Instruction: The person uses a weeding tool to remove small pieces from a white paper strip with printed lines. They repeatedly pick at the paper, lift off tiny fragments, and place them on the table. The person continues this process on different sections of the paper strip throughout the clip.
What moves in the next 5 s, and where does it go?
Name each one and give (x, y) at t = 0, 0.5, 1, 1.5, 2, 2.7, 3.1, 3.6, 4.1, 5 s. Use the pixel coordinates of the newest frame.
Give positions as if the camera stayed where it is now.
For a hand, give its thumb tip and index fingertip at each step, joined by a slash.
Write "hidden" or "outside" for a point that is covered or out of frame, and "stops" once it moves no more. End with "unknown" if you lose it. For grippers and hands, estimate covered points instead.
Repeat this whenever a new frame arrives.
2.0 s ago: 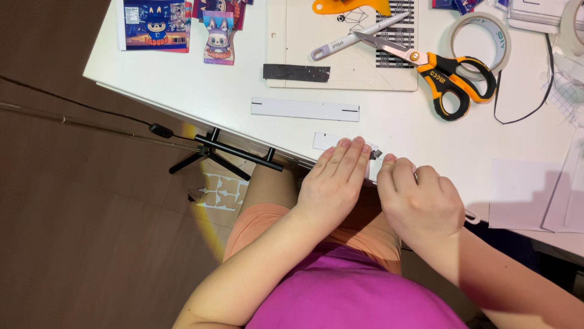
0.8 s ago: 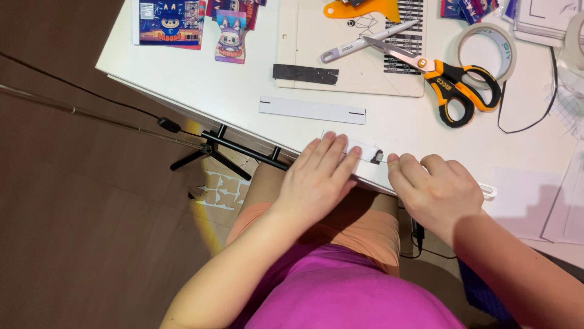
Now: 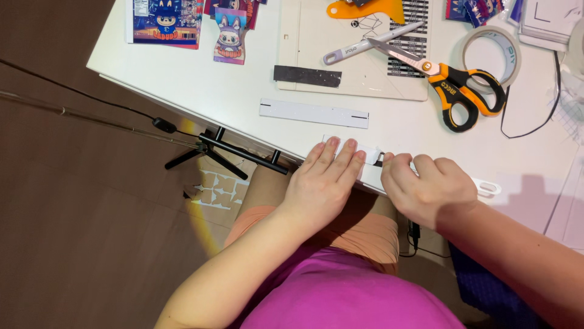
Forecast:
white weeding tool with metal tip: (433, 174) (395, 156) (433, 175) (434, 178) (390, 164) (426, 174) (426, 174) (382, 154) (412, 165) (413, 156)
short white and black paper strip: (356, 152) (376, 156) (350, 148) (359, 151) stops
left hand: (350, 170)/(362, 153) (380, 167)/(366, 150) (364, 153)/(362, 154) (348, 145)/(348, 135) (353, 166)/(354, 158) (356, 168)/(355, 158) (356, 167)/(355, 157) (350, 167)/(354, 157) stops
right hand: (390, 160)/(395, 165) (397, 156)/(392, 151) (401, 167)/(397, 162) (402, 163)/(399, 165) (404, 174)/(393, 156) (390, 169)/(393, 168) (381, 171)/(384, 166) (392, 160)/(388, 157) (380, 165)/(380, 165) (384, 149)/(381, 150)

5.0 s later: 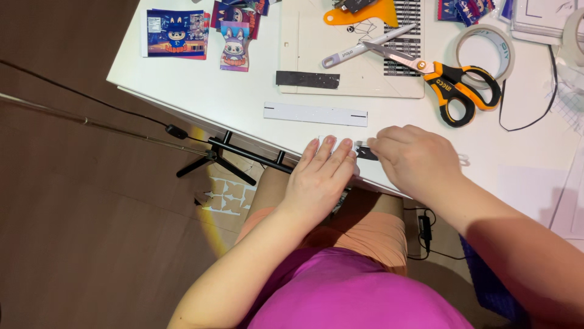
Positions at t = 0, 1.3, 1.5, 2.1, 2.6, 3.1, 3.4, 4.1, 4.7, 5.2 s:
white weeding tool with metal tip: (409, 152) (433, 159) (433, 157) (409, 147) (414, 153) (435, 158) (435, 158) (437, 159) (408, 155) (368, 152)
left hand: (347, 163)/(352, 153) (353, 166)/(352, 155) (353, 165)/(351, 157) (350, 164)/(351, 156) (346, 165)/(351, 156) (340, 160)/(346, 153) (348, 156)/(358, 147) (341, 155)/(346, 152) (343, 151)/(345, 153) (352, 157)/(350, 149)
right hand: (381, 146)/(379, 147) (404, 150)/(400, 151) (400, 149)/(394, 152) (385, 145)/(381, 147) (380, 149)/(378, 150) (403, 160)/(397, 155) (406, 154)/(400, 154) (393, 152)/(395, 156) (374, 158)/(376, 160) (374, 149)/(370, 146)

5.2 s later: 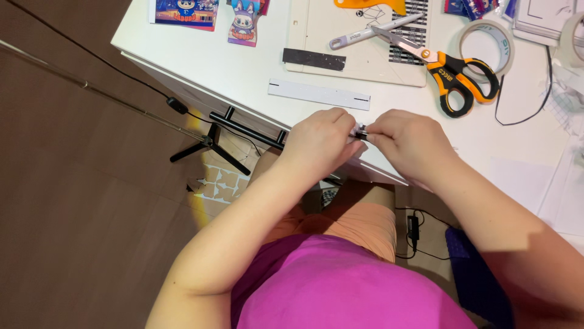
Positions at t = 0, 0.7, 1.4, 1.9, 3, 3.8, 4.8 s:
white weeding tool with metal tip: (369, 136) (416, 147) (416, 135) (401, 133) (400, 138) (366, 129) (386, 122)
short white and black paper strip: (358, 131) (357, 129) (349, 128) (347, 124) (345, 126) (347, 127) (339, 125)
left hand: (353, 140)/(351, 131) (341, 125)/(339, 125) (337, 147)/(341, 128) (335, 139)/(344, 129) (335, 146)/(336, 127) (351, 131)/(339, 122) (337, 119)/(333, 114)
right hand: (374, 133)/(370, 131) (388, 144)/(385, 140) (385, 135)/(376, 131) (369, 134)/(364, 129) (364, 139)/(363, 135) (376, 134)/(370, 127) (358, 127)/(356, 126)

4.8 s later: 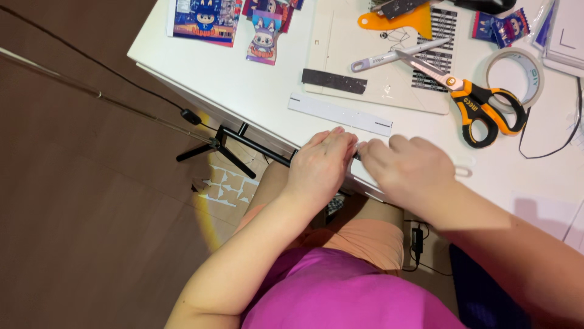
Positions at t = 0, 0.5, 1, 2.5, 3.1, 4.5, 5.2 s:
white weeding tool with metal tip: (407, 154) (422, 164) (406, 160) (422, 187) (415, 187) (371, 156) (364, 148)
short white and black paper strip: (357, 152) (363, 152) (356, 152) (375, 165) (362, 154) (353, 151) (352, 149)
left hand: (355, 145)/(351, 139) (360, 152)/(354, 140) (347, 146)/(352, 138) (365, 145)/(363, 144) (349, 139)/(350, 139) (336, 146)/(339, 145) (339, 144)/(342, 145)
right hand: (377, 155)/(374, 154) (395, 162)/(386, 157) (375, 156)/(370, 150) (387, 172)/(388, 157) (385, 171)/(385, 166) (404, 171)/(382, 151) (389, 169)/(378, 144)

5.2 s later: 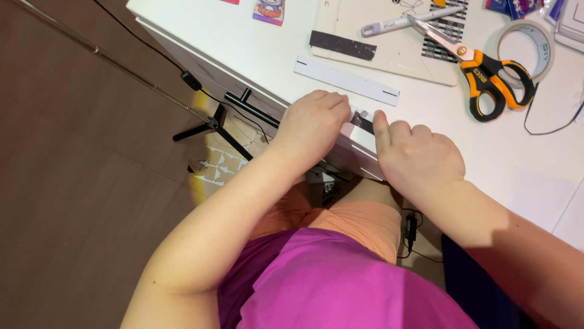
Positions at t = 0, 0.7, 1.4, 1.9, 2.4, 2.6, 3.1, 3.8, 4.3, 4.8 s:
white weeding tool with metal tip: (370, 117) (369, 117) (370, 117) (362, 122) (360, 120) (355, 117) (369, 119) (373, 118) (381, 133) (383, 135)
short white and black paper strip: (357, 119) (361, 120) (358, 119) (353, 115) (351, 115) (348, 113) (358, 117) (365, 116) (375, 122) (362, 118)
left hand: (344, 113)/(347, 115) (349, 112)/(348, 118) (346, 116)/(347, 116) (336, 114)/(341, 111) (335, 118)/(341, 113) (339, 120)/(343, 114) (354, 117)/(344, 113) (363, 116)/(351, 106) (362, 107)/(356, 112) (338, 91)/(336, 91)
right hand: (394, 139)/(384, 113) (393, 145)/(379, 114) (394, 136)/(382, 115) (394, 140)/(372, 116) (378, 126)/(372, 118) (381, 132)/(372, 115) (382, 134)/(378, 114) (389, 143)/(383, 121) (399, 156)/(394, 133) (404, 157)/(394, 131)

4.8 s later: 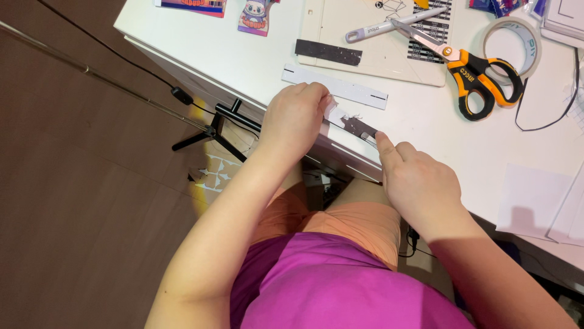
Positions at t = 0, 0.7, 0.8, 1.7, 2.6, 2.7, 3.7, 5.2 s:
white weeding tool with metal tip: (370, 140) (374, 139) (375, 139) (445, 106) (371, 161) (348, 165) (361, 130) (391, 145)
torn white paper scrap: (333, 111) (357, 88) (376, 87) (416, 120) (369, 138) (352, 146) hidden hidden
left hand: (324, 99)/(322, 99) (350, 77)/(348, 78) (369, 73)/(366, 76) (416, 101)/(412, 105) (364, 137)/(375, 129) (347, 143)/(359, 136) (298, 114)/(304, 123) (324, 126)/(333, 120)
right hand: (392, 161)/(382, 136) (386, 160)/(383, 133) (387, 160)/(384, 134) (426, 117)/(422, 99) (377, 164)/(378, 143) (357, 176)/(359, 148) (382, 140)/(370, 119) (358, 141)/(358, 135)

